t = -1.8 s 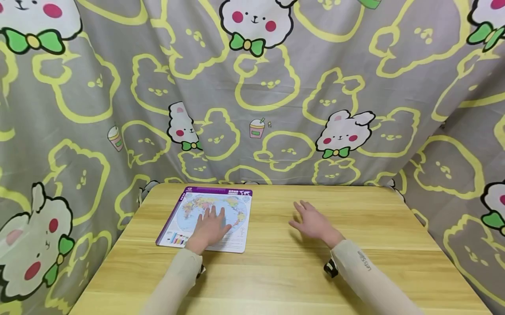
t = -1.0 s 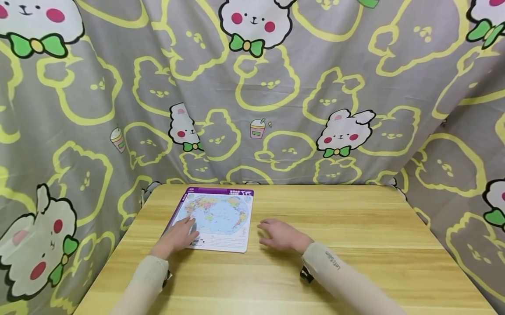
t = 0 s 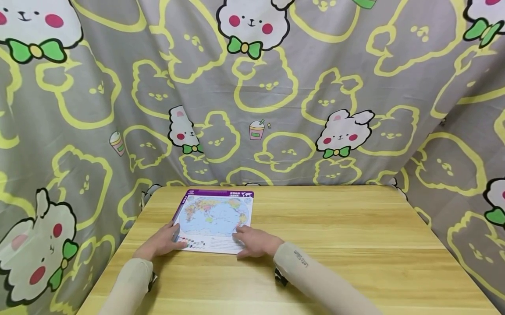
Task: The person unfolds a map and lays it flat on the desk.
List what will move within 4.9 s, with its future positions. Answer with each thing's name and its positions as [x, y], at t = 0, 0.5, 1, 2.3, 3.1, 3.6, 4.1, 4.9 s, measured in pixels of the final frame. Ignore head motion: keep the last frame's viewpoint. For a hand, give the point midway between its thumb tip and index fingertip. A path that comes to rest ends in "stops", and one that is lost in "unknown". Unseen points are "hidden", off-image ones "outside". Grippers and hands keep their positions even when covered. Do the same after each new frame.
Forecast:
folding world map with purple border: [211, 220] [211, 219] [213, 219] [231, 220] [235, 221] [239, 221] [244, 222] [251, 222]
right hand: [234, 249] [232, 251] [232, 250] [252, 252] [259, 251] [265, 251] [271, 253] [280, 252]

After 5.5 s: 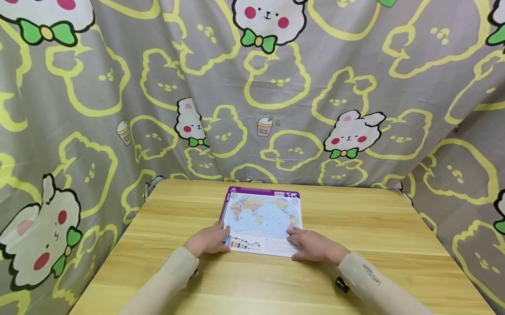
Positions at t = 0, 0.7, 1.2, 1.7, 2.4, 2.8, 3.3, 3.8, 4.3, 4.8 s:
folding world map with purple border: [261, 220] [267, 221] [272, 221] [275, 220] [276, 221] [276, 221] [275, 221] stops
left hand: [230, 241] [237, 242] [241, 244] [245, 245] [248, 252] [250, 255] [253, 259] [256, 262] [260, 266] [263, 269]
right hand: [290, 251] [297, 252] [303, 251] [307, 249] [313, 245] [314, 243] [315, 240] [316, 238] [317, 234] [316, 232]

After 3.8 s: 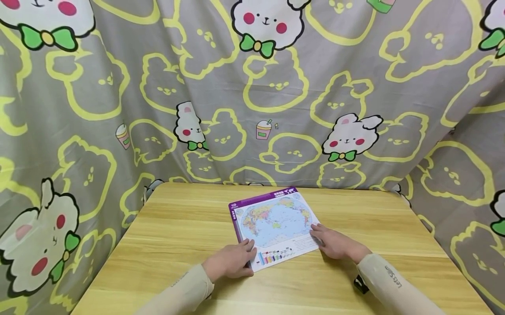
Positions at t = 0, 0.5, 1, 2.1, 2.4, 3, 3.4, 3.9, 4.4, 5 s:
left hand: [256, 265] [259, 269] [263, 272] [268, 274] [269, 276] [273, 277] [274, 277] [276, 278] [279, 279] [283, 281]
right hand: [316, 240] [317, 236] [315, 234] [316, 228] [315, 227] [313, 224] [313, 222] [311, 221] [310, 219] [306, 217]

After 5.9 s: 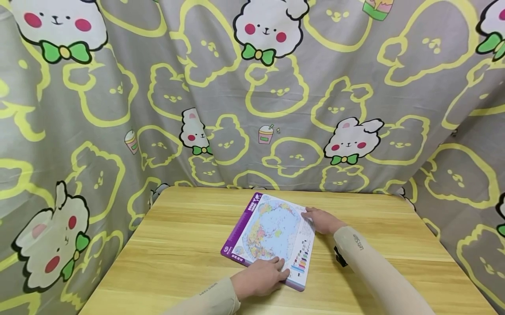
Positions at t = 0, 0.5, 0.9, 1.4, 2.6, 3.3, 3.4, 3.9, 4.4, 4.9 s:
left hand: [287, 284] [278, 279] [260, 262] [247, 248] unknown
right hand: [308, 219] [311, 226] [305, 238] [296, 265] [289, 287] [289, 285] [289, 285] stops

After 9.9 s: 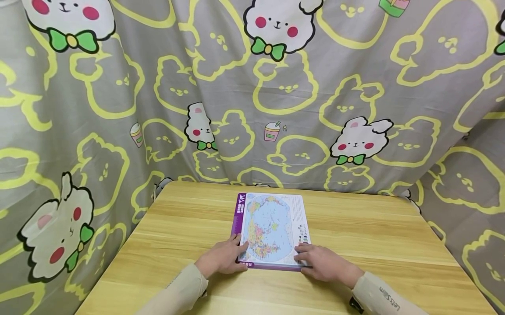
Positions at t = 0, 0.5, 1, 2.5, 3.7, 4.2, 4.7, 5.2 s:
folding world map with purple border: [271, 229] [271, 229] [270, 230] [271, 230] [272, 230] [272, 228] [276, 227] [280, 225]
left hand: [248, 259] [248, 258] [246, 258] [234, 258] stops
right hand: [299, 267] [298, 267] [299, 267] [254, 266] [253, 261] [256, 254] [261, 246] [269, 238]

